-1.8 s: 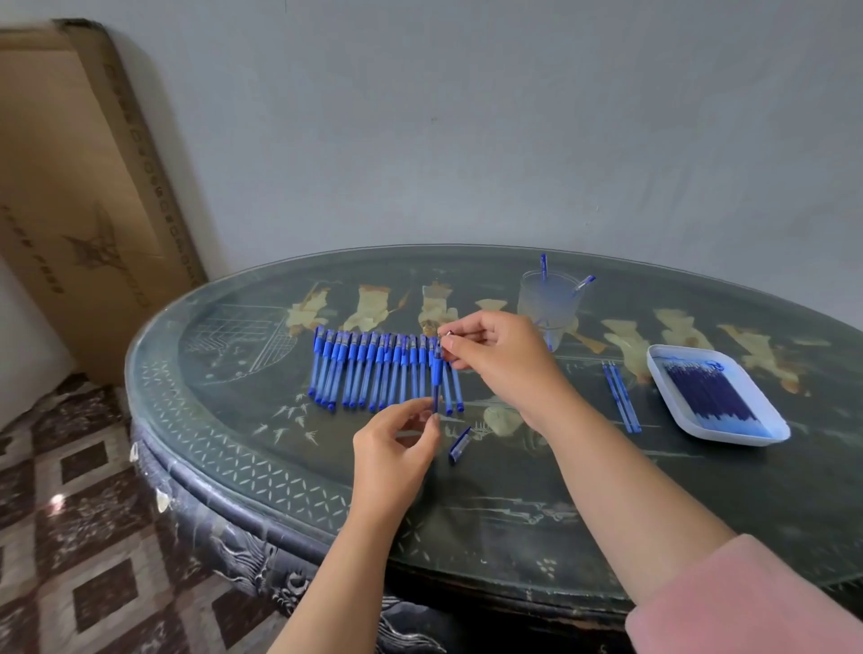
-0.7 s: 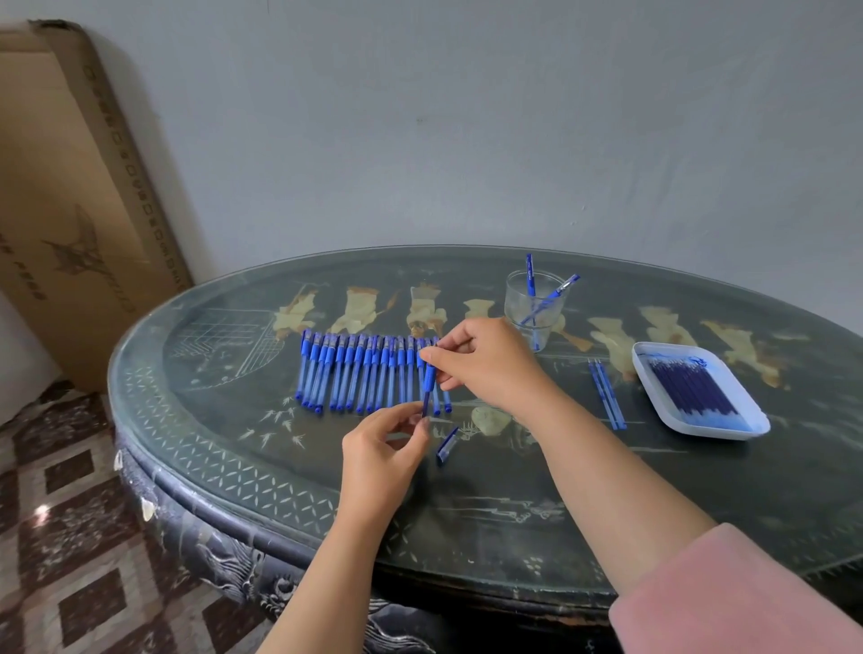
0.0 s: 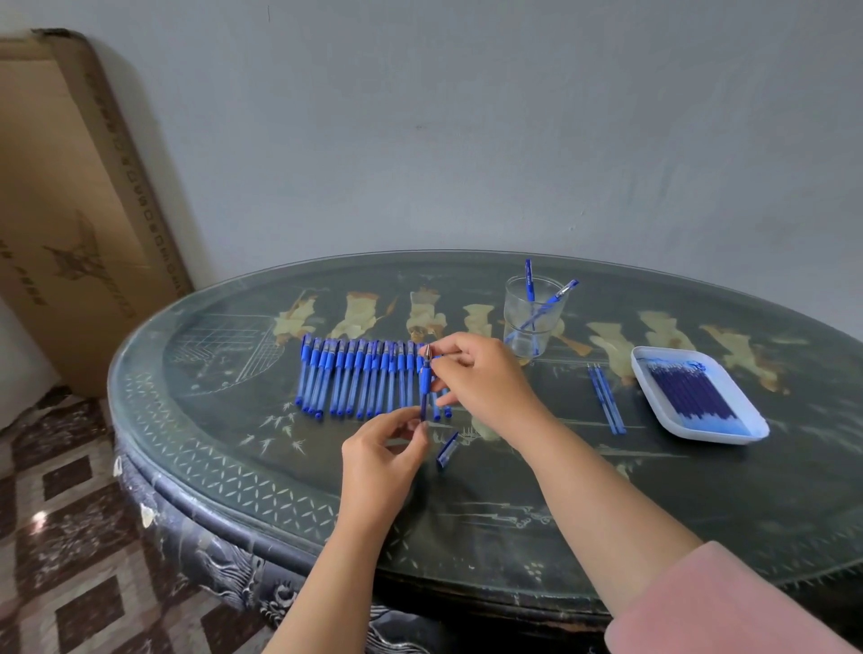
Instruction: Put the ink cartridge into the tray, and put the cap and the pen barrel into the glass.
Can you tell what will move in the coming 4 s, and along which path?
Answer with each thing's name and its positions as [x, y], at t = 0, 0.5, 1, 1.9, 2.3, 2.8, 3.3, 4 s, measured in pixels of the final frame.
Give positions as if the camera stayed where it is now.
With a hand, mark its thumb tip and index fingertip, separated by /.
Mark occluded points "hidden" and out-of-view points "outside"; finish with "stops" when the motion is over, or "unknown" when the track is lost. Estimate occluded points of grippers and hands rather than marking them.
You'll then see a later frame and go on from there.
clear and blue pen cap (first): [448, 449] [448, 449] [448, 449] [448, 449] [448, 449] [448, 449] [448, 449] [488, 349]
left hand: [422, 431]/[421, 413] [423, 431]/[422, 415] [423, 433]/[424, 415] [428, 431]/[427, 414] [426, 435]/[426, 417] [429, 438]/[431, 423] [425, 431]/[423, 416] [432, 439]/[434, 426]
right hand: [436, 364]/[425, 356] [429, 356]/[427, 349] [420, 358]/[440, 350] [431, 360]/[428, 360] [435, 362]/[421, 351] [433, 361]/[426, 358] [448, 358]/[441, 358] [474, 355]/[480, 356]

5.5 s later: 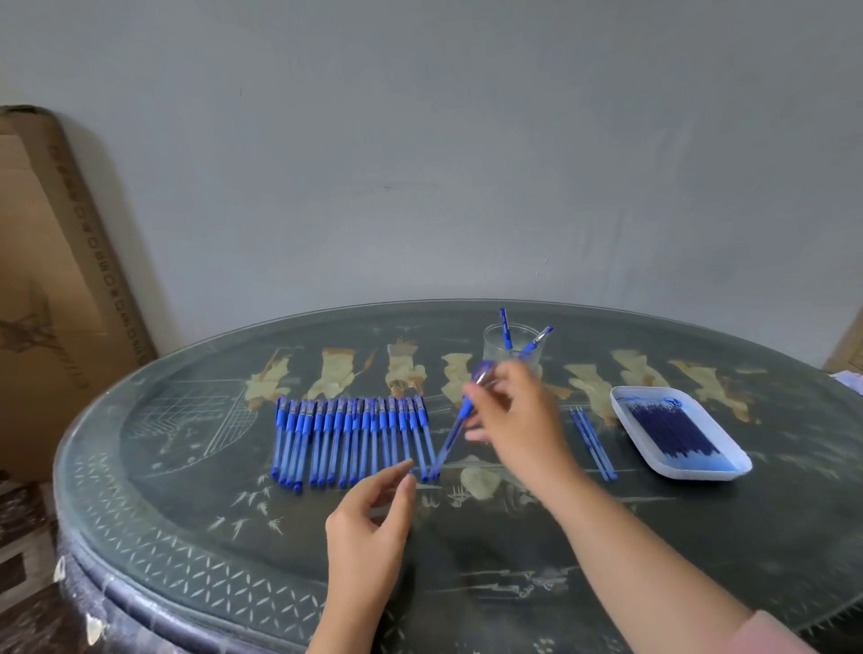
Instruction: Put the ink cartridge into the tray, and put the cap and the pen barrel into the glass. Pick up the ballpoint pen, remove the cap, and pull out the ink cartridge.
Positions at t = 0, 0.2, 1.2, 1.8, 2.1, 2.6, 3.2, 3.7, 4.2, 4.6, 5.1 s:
blue ballpoint pen (first): [458, 421] [541, 328] [523, 360] stops
clear and blue pen cap (first): [481, 376] [574, 298] [539, 332] stops
blue ballpoint pen (second): [426, 434] [426, 434] [426, 434] [425, 429] [425, 430] [443, 424] [522, 519] [517, 526] [501, 515] stops
clear and blue pen cap (second): [419, 405] [419, 405] [419, 405] [417, 403] [417, 403] [429, 399] [471, 516] [480, 521] [476, 521] stops
left hand: [411, 486]/[416, 471] [402, 476]/[406, 459] [372, 445]/[376, 434] [374, 448]/[378, 437] [375, 449]/[382, 438] [378, 450]/[382, 441] [466, 513]/[471, 479] [479, 529]/[482, 511] [470, 510]/[468, 537] [467, 501]/[455, 553] [468, 498]/[446, 553]
right hand: [466, 387]/[477, 388] [555, 308]/[567, 307] [533, 333]/[544, 334] [422, 436]/[434, 444] [427, 437]/[432, 455] [447, 436]/[452, 456] [539, 521]/[530, 521] [510, 524]/[492, 513] [494, 512]/[486, 510] [494, 517]/[483, 502] [490, 518]/[479, 514]

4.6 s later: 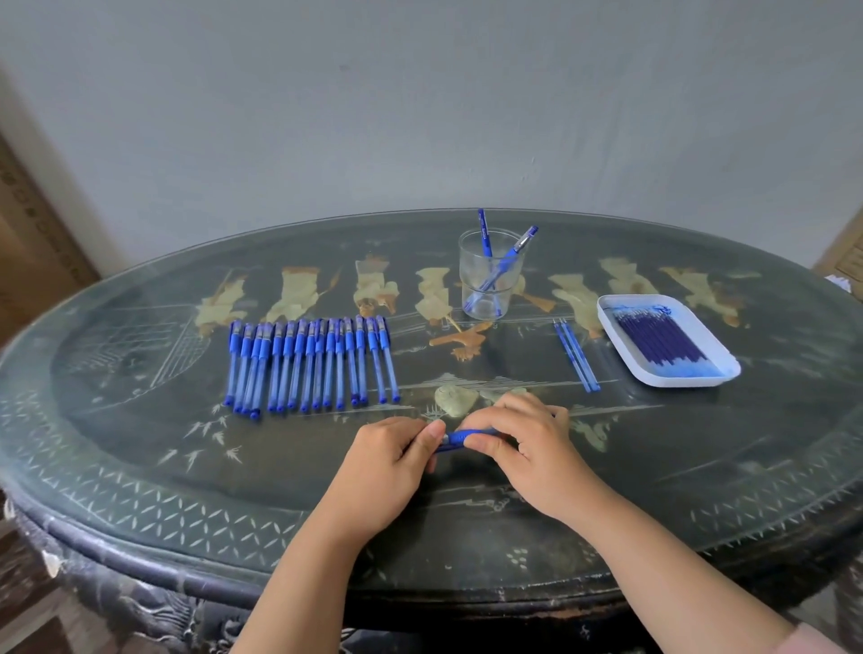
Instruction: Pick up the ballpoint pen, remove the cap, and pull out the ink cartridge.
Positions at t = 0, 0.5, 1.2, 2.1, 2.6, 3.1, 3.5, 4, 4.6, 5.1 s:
blue ballpoint pen (second): [472, 436] [476, 436] [509, 406] [498, 430] [502, 420] [500, 421] [501, 423] [501, 422] [513, 410] [513, 410]
clear and blue pen cap (second): [441, 442] [441, 443] [415, 431] hidden hidden hidden hidden hidden [407, 424] [407, 424]
small metal pen tip: hidden hidden [462, 396] [455, 427] [459, 417] [454, 416] [458, 420] [445, 420] hidden hidden
left hand: [438, 421]/[425, 474] [438, 418]/[416, 474] [426, 446]/[410, 435] [461, 422]/[441, 434] [460, 413]/[452, 403] [461, 437]/[455, 397] [460, 422]/[453, 420] [442, 410]/[442, 423] [430, 433]/[441, 402] [438, 445]/[445, 432]
right hand: [467, 435]/[456, 421] [464, 437]/[452, 433] [493, 404]/[483, 388] [483, 429]/[468, 423] [488, 422]/[475, 413] [488, 422]/[476, 416] [487, 424]/[473, 416] [487, 422]/[473, 416] [504, 411]/[490, 401] [504, 412]/[488, 403]

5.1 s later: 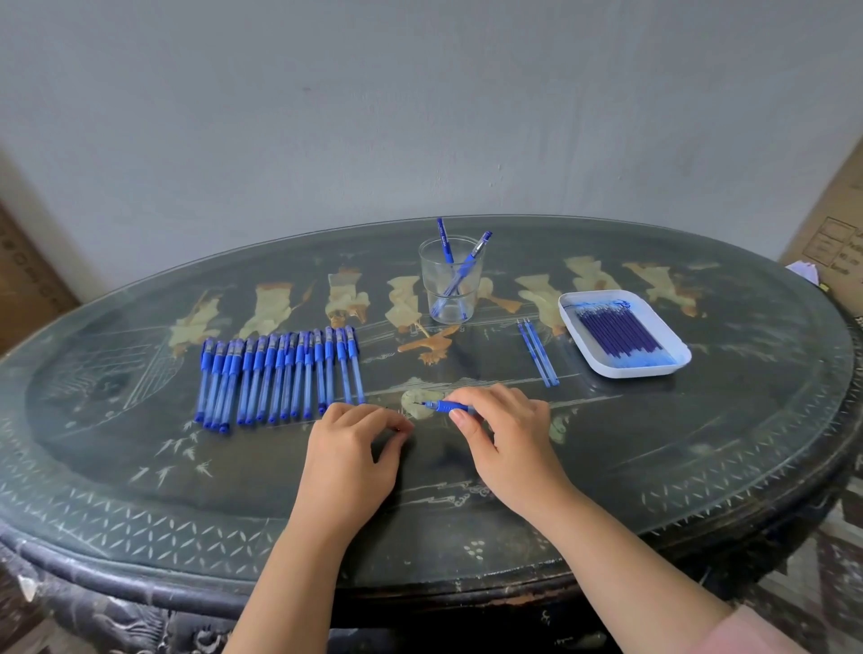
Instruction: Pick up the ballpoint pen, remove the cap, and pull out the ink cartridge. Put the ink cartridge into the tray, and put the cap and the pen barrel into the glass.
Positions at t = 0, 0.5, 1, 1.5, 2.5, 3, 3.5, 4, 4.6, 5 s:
blue ballpoint pen (second): [461, 407] [461, 407] [448, 402] [425, 405] [299, 374] [308, 373] [308, 374] [312, 372] [322, 373] [321, 373]
pale blue empty ink cartridge: hidden hidden hidden hidden [516, 314] [536, 360] [535, 359] [530, 353] stops
left hand: [403, 447]/[407, 434] [411, 443]/[407, 411] [443, 434]/[426, 407] [431, 428]/[422, 415] [310, 381]/[296, 377] [320, 382]/[308, 377] [321, 382]/[310, 378] [324, 383]/[310, 376] [330, 384]/[319, 376] [330, 384]/[320, 375]
right hand: [460, 411]/[447, 403] [459, 410]/[447, 403] [438, 386]/[437, 375] [431, 346]/[420, 351] [522, 317]/[524, 316] [516, 340]/[523, 333] [523, 343]/[528, 339] [600, 330]/[588, 345] [611, 349]/[623, 349] [610, 316]/[607, 335]

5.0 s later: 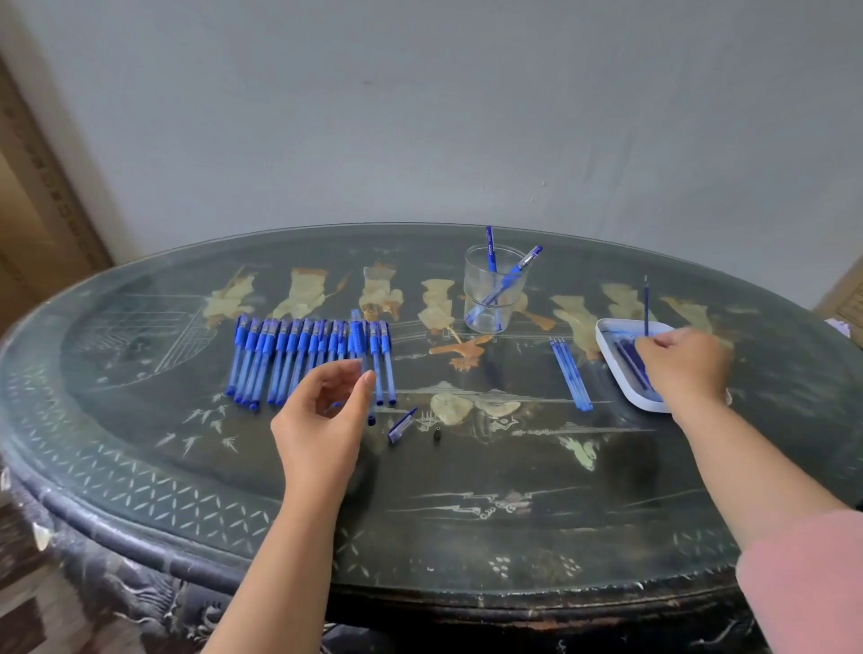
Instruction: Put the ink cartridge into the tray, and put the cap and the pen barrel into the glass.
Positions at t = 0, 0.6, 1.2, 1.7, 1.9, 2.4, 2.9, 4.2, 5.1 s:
blue ballpoint pen (second): [363, 364] [380, 373] [387, 375] [382, 370] [378, 370] [383, 371] [408, 391] stops
small metal pen tip: [437, 436] [437, 436] [437, 436] [437, 436] [437, 436] [439, 429] [445, 350] stops
dark blue full ink cartridge: [646, 321] [467, 263] [431, 263] [392, 299] [382, 325] [391, 326] hidden hidden hidden
left hand: [370, 376]/[361, 366] [376, 397]/[379, 382] [384, 401]/[385, 382] [381, 399]/[381, 379] [380, 396]/[376, 377] [384, 400]/[382, 381] [404, 415]/[409, 391] stops
right hand: [651, 347]/[646, 366] [438, 292]/[432, 288] [415, 297]/[404, 293] [391, 342]/[380, 333] [416, 358]/[405, 346] [437, 431]/[438, 428] [457, 342]/[451, 337] [440, 356]/[446, 355] [439, 353]/[440, 330]

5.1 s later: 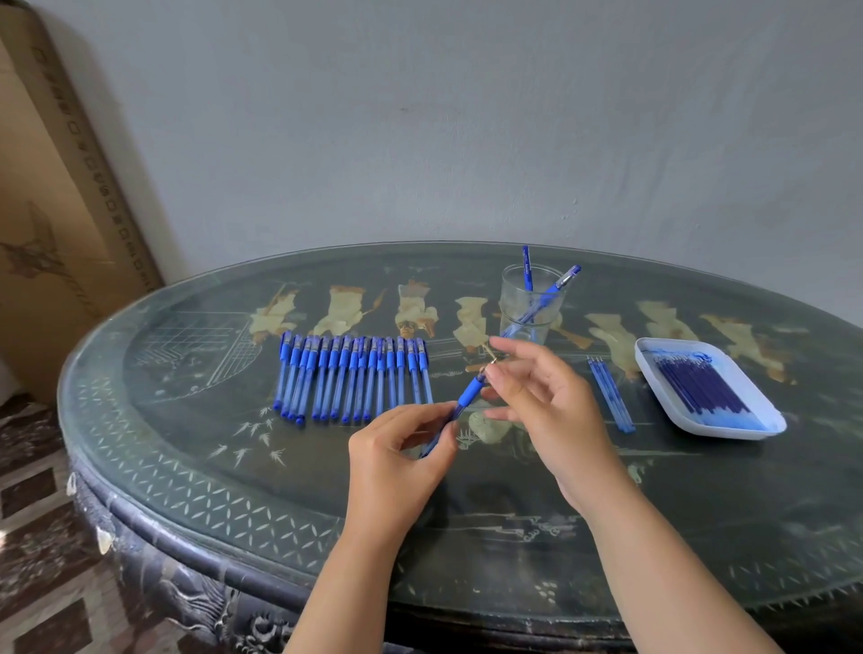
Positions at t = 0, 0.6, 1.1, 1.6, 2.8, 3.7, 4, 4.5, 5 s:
blue ballpoint pen (second): [456, 410] [458, 410] [449, 408] [400, 385] [479, 403] [472, 403] [469, 393] [600, 230] [542, 295]
clear and blue pen cap (second): hidden hidden hidden [441, 452] [497, 366] [485, 366] [482, 356] [637, 193] [562, 264]
small metal pen tip: [488, 369] [492, 370] [485, 365] [396, 336] hidden hidden hidden hidden hidden
left hand: [452, 432]/[456, 408] [454, 433]/[456, 406] [448, 428]/[447, 404] [405, 405]/[399, 390] [466, 440]/[468, 424] [463, 441]/[464, 422] [456, 429]/[455, 409] [323, 392]/[335, 386] [327, 390]/[337, 384]
right hand: [486, 373]/[485, 351] [489, 377]/[482, 371] [479, 367]/[482, 375] [443, 454]/[427, 445] [495, 378]/[479, 352] [485, 379]/[466, 360] [472, 382]/[467, 345] [628, 216]/[638, 177] [565, 268]/[556, 257]

